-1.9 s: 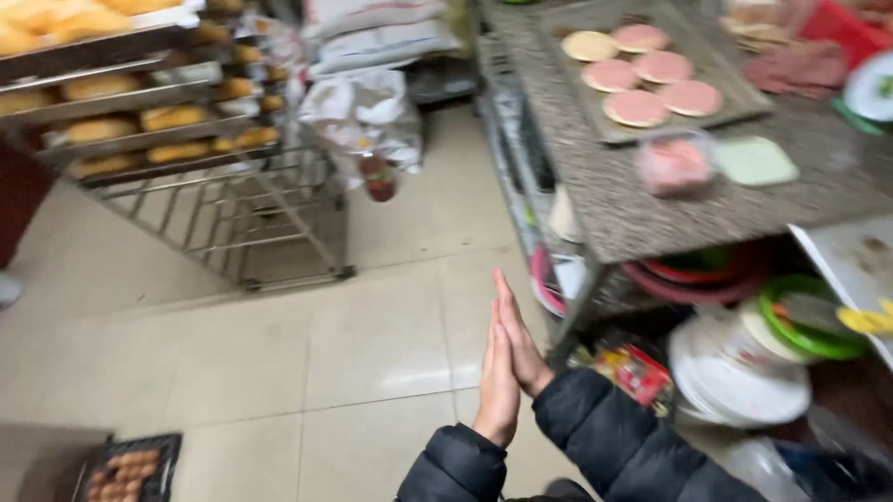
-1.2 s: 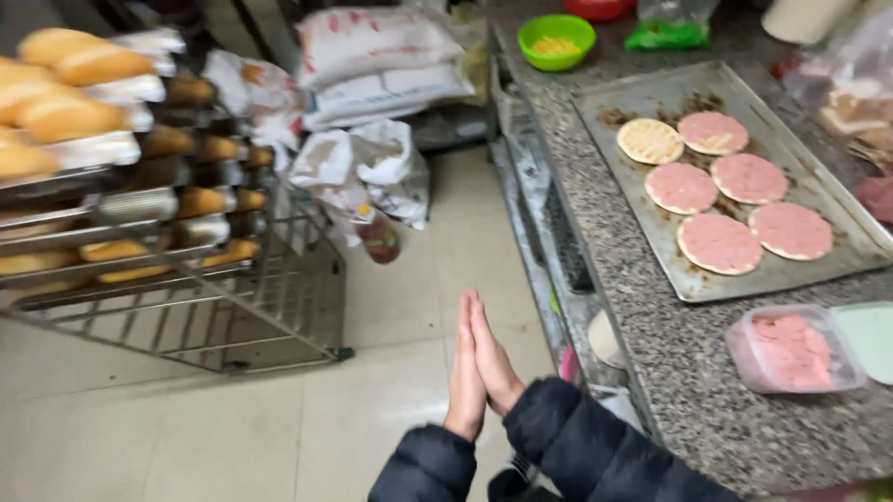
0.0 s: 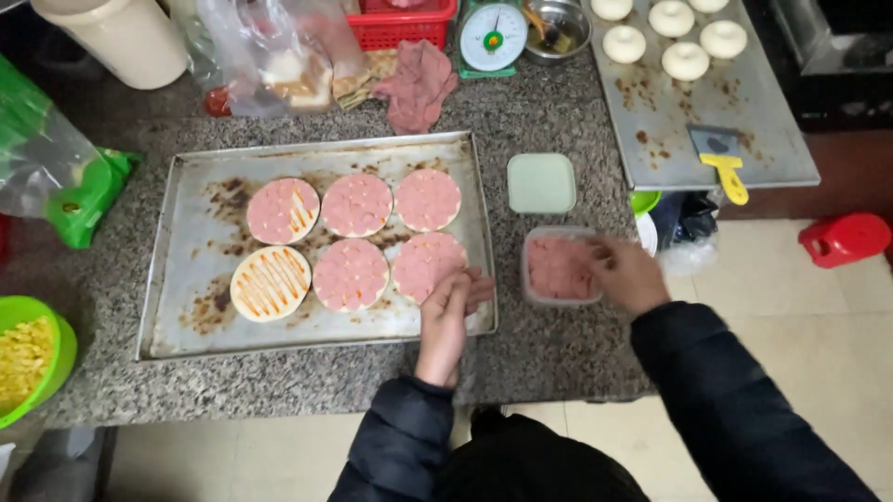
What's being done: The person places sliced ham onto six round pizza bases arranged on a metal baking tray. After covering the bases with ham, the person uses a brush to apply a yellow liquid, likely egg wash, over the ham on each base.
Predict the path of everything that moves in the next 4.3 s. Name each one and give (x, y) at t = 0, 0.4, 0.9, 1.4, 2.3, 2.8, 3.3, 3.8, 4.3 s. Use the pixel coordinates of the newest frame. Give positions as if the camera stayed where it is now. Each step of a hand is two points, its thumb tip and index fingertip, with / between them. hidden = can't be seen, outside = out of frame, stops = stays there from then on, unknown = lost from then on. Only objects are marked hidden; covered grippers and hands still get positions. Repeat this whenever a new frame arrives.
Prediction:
handful of pink ham slices: hidden hidden hidden hidden hidden (545, 261) (565, 252) (564, 250) (447, 278)
left hand: (465, 278)/(480, 270) (470, 277)/(483, 269) (483, 267)/(494, 259) (480, 264)/(492, 257) (483, 267)/(494, 258) (479, 272)/(490, 265) (487, 269)/(499, 262) (496, 273)/(499, 262) (441, 278)/(432, 273)
right hand: (583, 260)/(586, 242) (537, 272)/(557, 250) (533, 282)/(544, 265) (554, 262)/(547, 250) (541, 280)/(522, 261) (540, 283)/(538, 275) (565, 241)/(557, 242) (562, 238)/(558, 245) (443, 260)/(441, 262)

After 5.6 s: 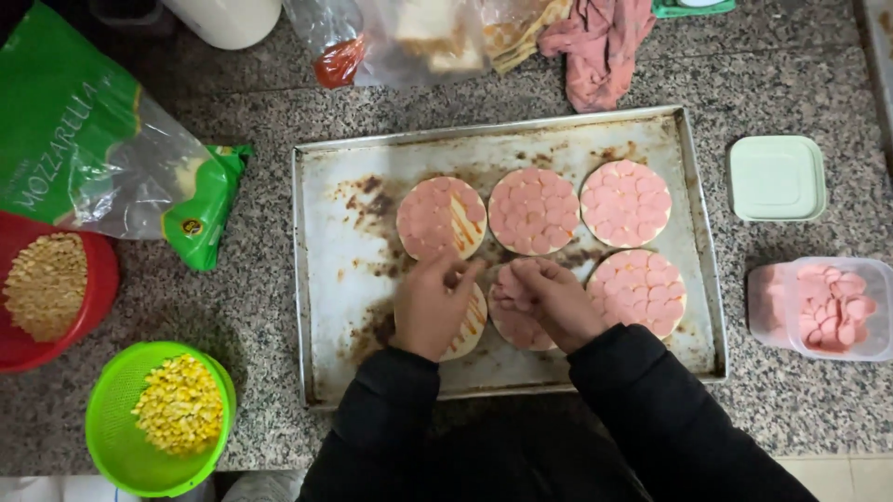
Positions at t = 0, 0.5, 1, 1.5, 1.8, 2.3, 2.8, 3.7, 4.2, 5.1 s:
handful of pink ham slices: (511, 283) (530, 271) (526, 275) (507, 283) (516, 274) (523, 273) (512, 274) (510, 256) stops
left hand: (484, 268)/(471, 275) (477, 234)/(469, 239) (473, 226)/(456, 242) (480, 259)/(473, 266) (463, 247)/(457, 251) (467, 245)/(450, 256) (503, 267)/(505, 250) (464, 204)/(459, 201) (448, 197)/(443, 215) (483, 218)/(473, 226)
right hand: (506, 257)/(506, 274) (527, 241)/(535, 264) (531, 244)/(527, 264) (504, 259)/(492, 266) (512, 260)/(500, 262) (523, 273)/(520, 267) (496, 253)/(497, 260) (505, 229)/(501, 251) (516, 242)/(521, 245) (517, 221)/(513, 243)

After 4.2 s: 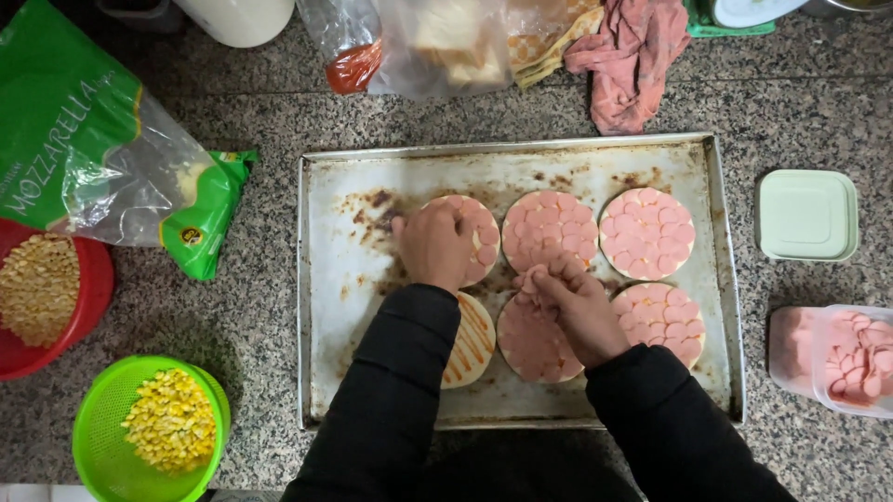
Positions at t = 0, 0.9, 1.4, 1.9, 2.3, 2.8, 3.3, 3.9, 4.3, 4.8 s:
handful of pink ham slices: (533, 283) (529, 285) (529, 292) (521, 291) (535, 288) (534, 281) (527, 284) (538, 275) (545, 270) (547, 271)
left hand: (461, 217)/(455, 235) (498, 246)/(488, 253) (525, 293)/(512, 285) (506, 287)/(494, 288) (475, 238)/(468, 236) (507, 263)/(498, 267) (520, 284)/(507, 284) (513, 300)/(505, 300) (456, 243)/(444, 259) (471, 236)/(457, 244)
right hand: (532, 272)/(537, 275) (535, 254)/(530, 277) (527, 271)/(523, 277) (518, 273)/(516, 275) (526, 266)/(532, 281) (550, 252)/(525, 259) (533, 272)/(530, 268) (544, 265)/(542, 258) (552, 262)/(553, 257) (554, 263)/(553, 260)

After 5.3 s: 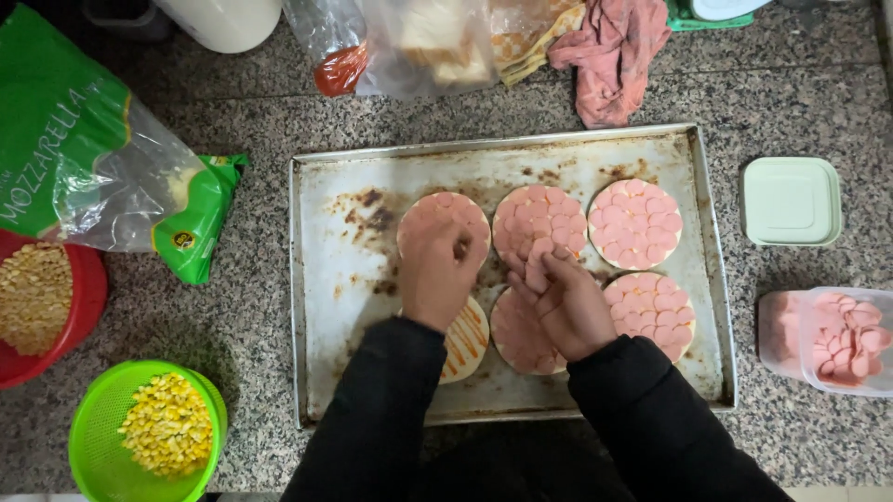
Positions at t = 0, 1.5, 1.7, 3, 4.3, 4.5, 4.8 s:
handful of pink ham slices: (537, 265) (537, 270) (541, 270) (504, 319) (481, 340) (479, 340) (487, 334)
left hand: (483, 239)/(470, 251) (456, 264)/(449, 263) (440, 254)/(432, 254) (488, 332)/(483, 326) (462, 347)/(457, 351) (462, 344)/(456, 345) (428, 309)/(422, 311)
right hand: (543, 256)/(541, 252) (547, 262)/(545, 268) (552, 259)/(550, 271) (522, 294)/(497, 325) (470, 336)/(469, 331) (465, 334)/(466, 332) (474, 323)/(471, 326)

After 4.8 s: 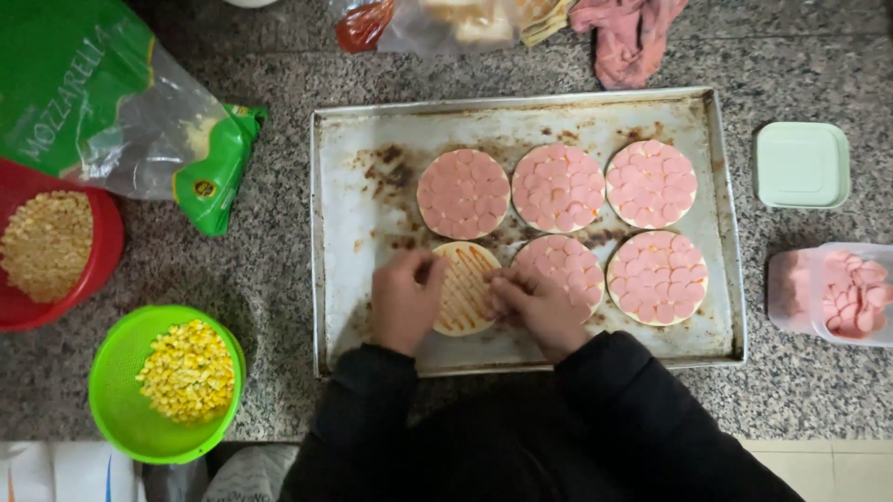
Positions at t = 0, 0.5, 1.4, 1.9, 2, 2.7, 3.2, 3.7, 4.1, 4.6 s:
small round ham slice: (434, 261) (458, 249) stops
small round ham slice: hidden hidden hidden hidden hidden hidden (431, 268) (455, 259) stops
left hand: (445, 261)/(439, 264) (464, 247)/(456, 253) (494, 280)/(485, 273) (496, 289)/(493, 283) (502, 303)/(500, 297) (484, 289)/(480, 295) (440, 270)/(433, 272) (459, 265)/(447, 273) (459, 264)/(446, 271) (492, 290)/(490, 277)
right hand: (489, 278)/(486, 283) (513, 272)/(508, 273) (501, 271)/(505, 279) (508, 270)/(501, 284) (502, 273)/(499, 283) (508, 271)/(507, 277) (513, 267)/(508, 278) (515, 272)/(515, 282) (512, 275)/(510, 284) (508, 275)/(504, 289)

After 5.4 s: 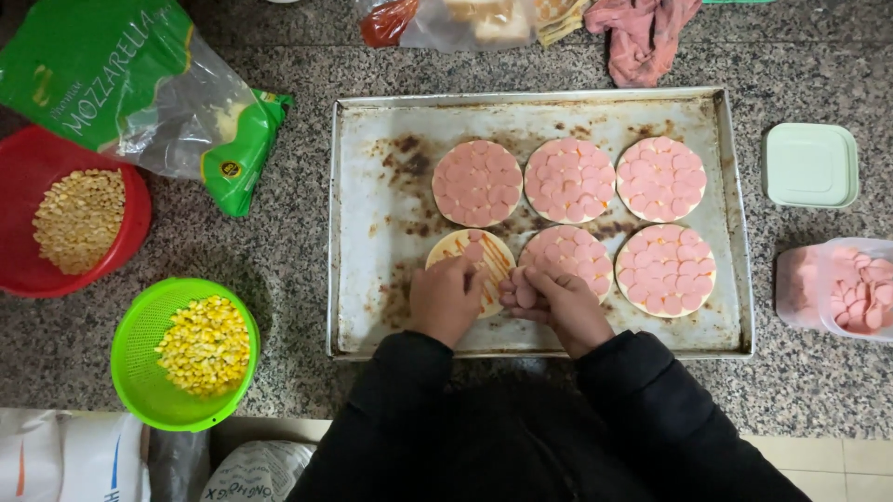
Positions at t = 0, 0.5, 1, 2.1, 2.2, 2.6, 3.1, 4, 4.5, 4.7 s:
left hand: (485, 275)/(472, 279) (469, 270)/(458, 280) (472, 288)/(471, 278) (466, 288)/(457, 291) (480, 294)/(472, 300) (472, 289)/(460, 295) (511, 299)/(504, 294) (481, 308)/(471, 317) (474, 307)/(460, 317) (475, 304)/(467, 314)
right hand: (525, 267)/(513, 279) (524, 271)/(510, 275) (526, 271)/(512, 277) (518, 292)/(517, 278) (524, 288)/(527, 276) (526, 285)/(539, 281) (513, 289)/(518, 282) (535, 282)/(529, 283) (529, 284)/(520, 288) (516, 291)/(515, 283)

